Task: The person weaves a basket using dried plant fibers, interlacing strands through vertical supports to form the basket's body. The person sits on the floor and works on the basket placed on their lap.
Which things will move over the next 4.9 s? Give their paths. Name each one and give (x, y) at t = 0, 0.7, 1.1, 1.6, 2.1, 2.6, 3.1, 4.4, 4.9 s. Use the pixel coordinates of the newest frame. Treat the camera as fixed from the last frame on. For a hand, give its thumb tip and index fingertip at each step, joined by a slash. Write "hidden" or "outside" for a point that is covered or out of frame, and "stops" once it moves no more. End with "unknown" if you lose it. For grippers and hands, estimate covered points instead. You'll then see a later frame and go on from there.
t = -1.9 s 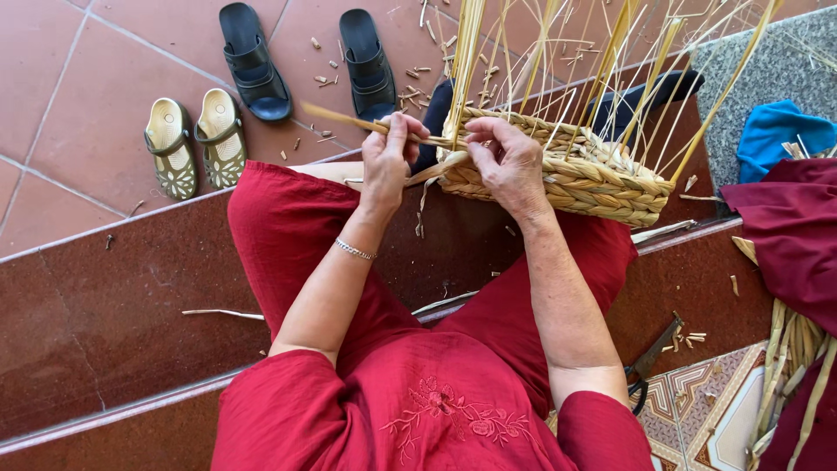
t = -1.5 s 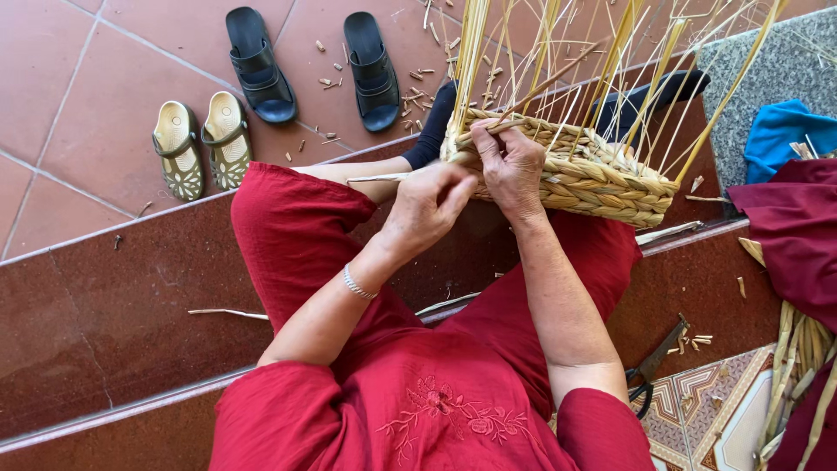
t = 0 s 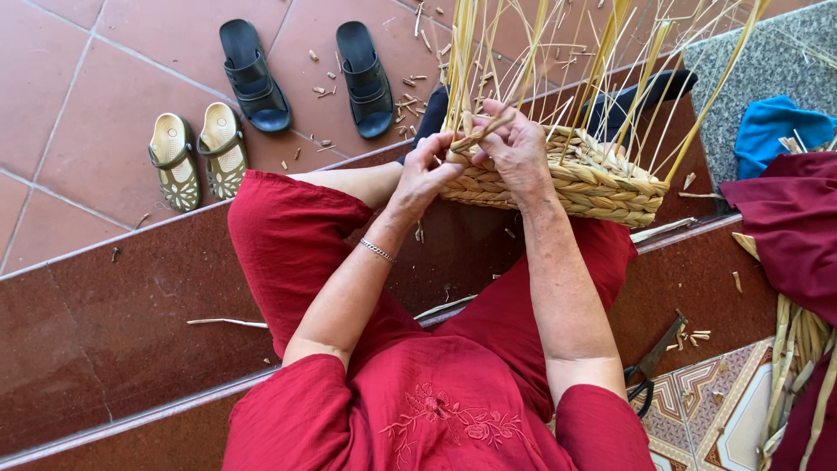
woven basket with upright supports: (556, 167) (560, 168) (565, 168) (559, 163) (562, 166) (568, 166) (562, 177) (580, 174) (574, 173)
long dried fiber strand: hidden hidden hidden hidden hidden hidden hidden (699, 355) (705, 295)
left hand: (462, 160)/(462, 142) (468, 152)/(456, 122) (475, 148)/(475, 137) (462, 129)/(450, 123) (481, 158)/(483, 138) (478, 143)/(472, 133) (479, 157)/(477, 155) (497, 150)/(489, 144) (480, 159)/(476, 154)
right hand: (479, 130)/(485, 104) (478, 204)/(481, 188) (479, 238)/(487, 169) (480, 170)/(489, 137) (492, 151)/(491, 132) (505, 156)/(519, 160) (715, 249)/(710, 253) (640, 287)/(648, 274) (608, 228)/(618, 226)

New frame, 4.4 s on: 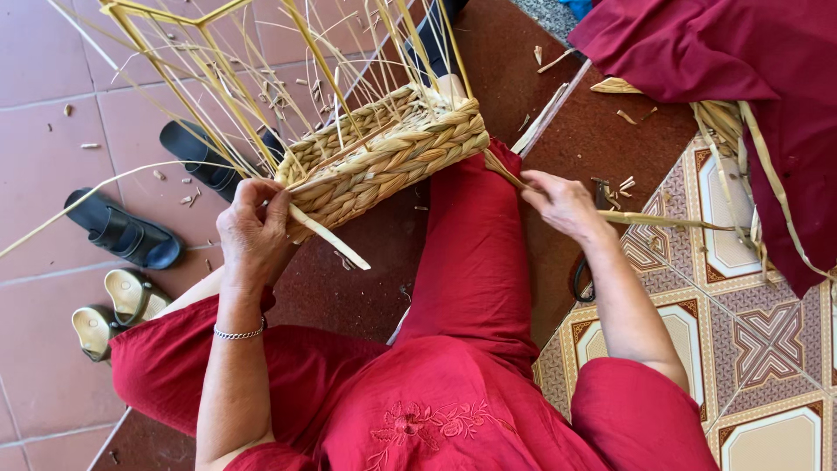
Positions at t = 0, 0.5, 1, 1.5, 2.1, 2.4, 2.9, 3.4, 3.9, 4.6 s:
woven basket with upright supports: (377, 152) (364, 160) (363, 158) (366, 157) (364, 157) (368, 157) (360, 159) (371, 152) (369, 158) (385, 167)
long dried fiber strand: (612, 216) (518, 194) (462, 176) (464, 225) (485, 202) (481, 206) (487, 207) (494, 204) (498, 203) (484, 251)
left hand: (286, 190)/(276, 189) (281, 206)/(271, 206) (300, 225)/(290, 221) (297, 188)/(272, 160) (303, 183)/(298, 178) (294, 181)/(272, 166) (314, 187)/(302, 184) (311, 178)/(299, 178) (311, 181)/(290, 163) (298, 187)/(284, 171)
right hand: (528, 192)/(527, 176) (411, 191)/(417, 183) (303, 200)/(315, 188) (309, 219)/(316, 195) (297, 147)/(305, 92) (305, 172)/(299, 153) (320, 171)/(330, 154) (341, 186)/(367, 182) (387, 212)/(394, 196) (648, 163)/(653, 158)

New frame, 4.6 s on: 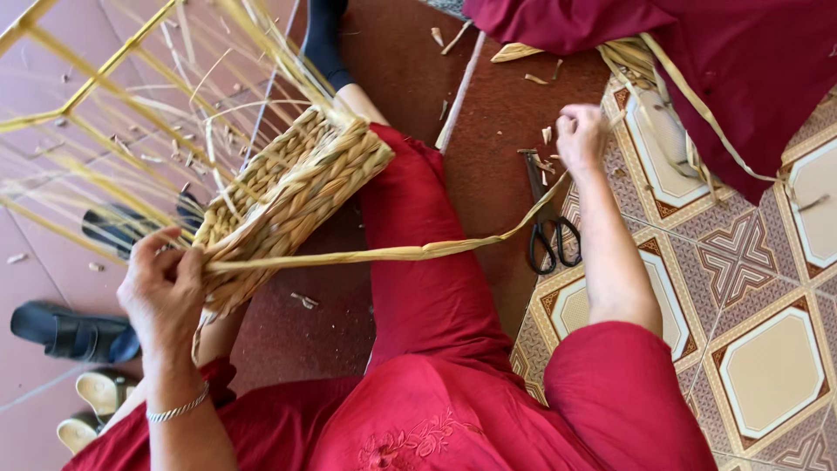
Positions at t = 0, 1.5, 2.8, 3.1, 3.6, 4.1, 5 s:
woven basket with upright supports: (285, 199) (288, 177) (280, 183) (287, 182) (275, 190) (268, 193) (276, 191)
long dried fiber strand: (412, 253) (393, 240) (434, 246) (450, 240) (373, 145) (320, 123) (371, 125)
long dried fiber strand: hidden (557, 167) (382, 180) (390, 123) (389, 134) (393, 133) (375, 208)
left hand: (195, 247)/(175, 235) (202, 235)/(183, 220) (229, 225)/(180, 199) (241, 218)/(240, 200) (248, 246)/(238, 200) (246, 229)/(244, 220) (243, 242)/(235, 240)
right hand: (559, 117)/(563, 110) (483, 153)/(486, 149) (257, 212)/(261, 203) (283, 245)/(273, 228) (274, 195)/(271, 194) (219, 206)/(220, 204) (254, 203)/(271, 181)

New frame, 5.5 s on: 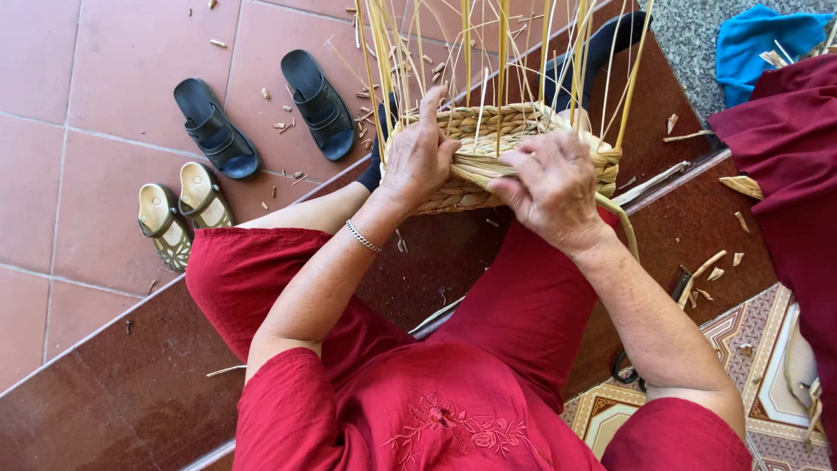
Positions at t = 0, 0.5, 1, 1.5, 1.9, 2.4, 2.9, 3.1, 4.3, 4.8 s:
woven basket with upright supports: (504, 152) (501, 152) (498, 147) (498, 150) (498, 154) (497, 152) (496, 152) (499, 150) (487, 159) (488, 156)
long dried fiber strand: (612, 209) (630, 201) (618, 196) (654, 186) (623, 165) (624, 219) (647, 160) (637, 178) (503, 55) (511, 94)
long dried fiber strand: (595, 242) (617, 238) (613, 240) (589, 221) (604, 242) (608, 237) (650, 193) (658, 208) (648, 135) (637, 193)
left hand: (452, 142)/(444, 98) (454, 147)/(470, 142) (446, 176)/(472, 145) (477, 160)/(474, 139) (458, 177)/(460, 168) (465, 135)/(464, 135) (465, 141)/(467, 115) (451, 113)/(445, 94) (489, 140)/(481, 141) (491, 127)/(477, 114)
right hand: (491, 182)/(510, 161) (499, 182)/(503, 168) (499, 165)/(500, 167) (496, 154)/(499, 152) (481, 146)/(499, 142) (497, 157)/(516, 159) (519, 137)/(533, 137) (517, 139)/(543, 137) (493, 113)/(484, 94) (528, 139)/(530, 123)

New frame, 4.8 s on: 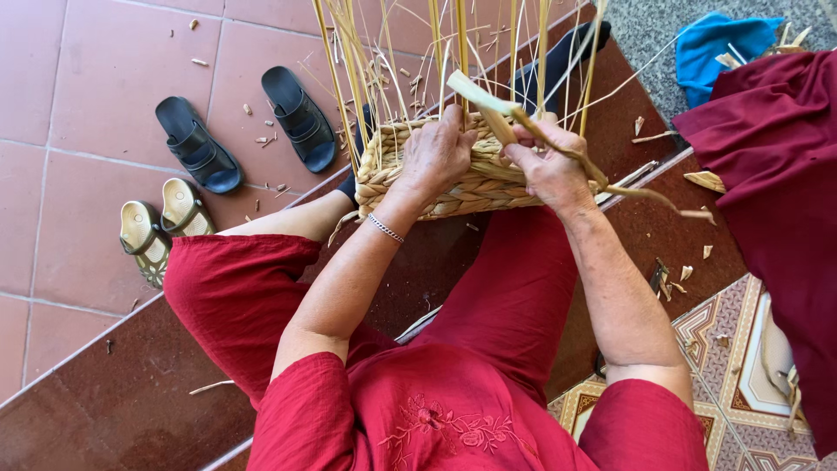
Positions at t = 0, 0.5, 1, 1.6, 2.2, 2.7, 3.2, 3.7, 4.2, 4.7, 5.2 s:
long dried fiber strand: (490, 102) (434, 54) (431, 60) (451, 91) (618, 138) (582, 143) (594, 205) (612, 253) (611, 223) (566, 249) (553, 230)
long dried fiber strand: (608, 188) (653, 201) (587, 229) (552, 279) (550, 241) (550, 241) (550, 241) (550, 241) (630, 269) (698, 223) (676, 238)
left hand: (473, 134)/(459, 122) (388, 43)/(396, 47) (471, 149)/(462, 139) (476, 143)/(461, 155) (386, 156)/(382, 139) (370, 185)/(353, 160) (363, 192)/(354, 170) (443, 175)/(443, 162) (484, 162)/(486, 158) (492, 188)/(471, 174) (478, 184)/(478, 179)
right hand: (508, 144)/(509, 129) (501, 145)/(506, 137) (542, 154)/(521, 157) (560, 200)/(546, 204) (725, 201)/(710, 197) (611, 142)/(612, 129) (598, 192)/(570, 179) (600, 239)/(584, 240) (553, 244)/(559, 233) (573, 150)/(586, 156) (524, 180)/(563, 176)

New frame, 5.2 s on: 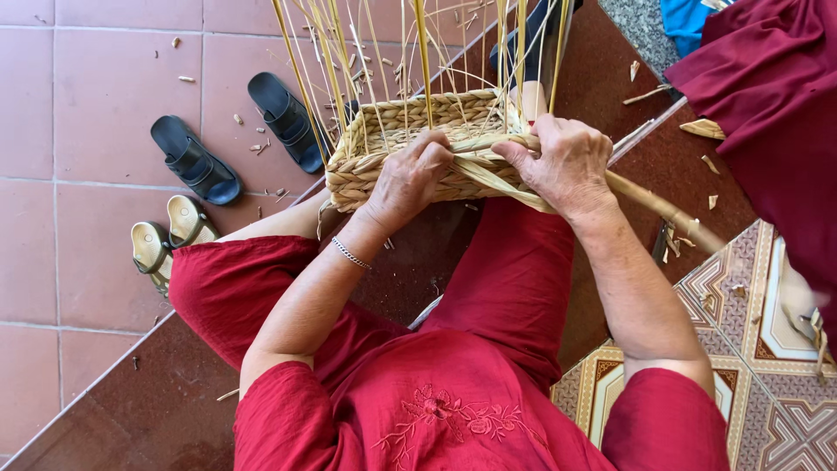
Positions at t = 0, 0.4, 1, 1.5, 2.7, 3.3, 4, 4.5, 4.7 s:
long dried fiber strand: (530, 199) (522, 209) (535, 194) (638, 120) (641, 154) (605, 169) (633, 125) (644, 138) (650, 144)
long dried fiber strand: (621, 186) (603, 175) (612, 193) (625, 125) (613, 162) (524, 162) (539, 145) hidden hidden
left hand: (448, 162)/(446, 157) (445, 158)/(444, 155) (457, 137)/(460, 134) (485, 184)/(470, 161) (472, 144)/(468, 136) (482, 134)/(491, 122) (492, 156)/(498, 149) (497, 155)/(489, 138) (484, 159)/(488, 151)
right hand: (496, 151)/(537, 142) (474, 149)/(506, 143) (512, 204)/(528, 191) (519, 119)/(534, 115) (491, 153)/(523, 150) (536, 186)/(545, 166) (540, 121)/(567, 123) (521, 148)/(535, 132) (509, 142)/(534, 133)

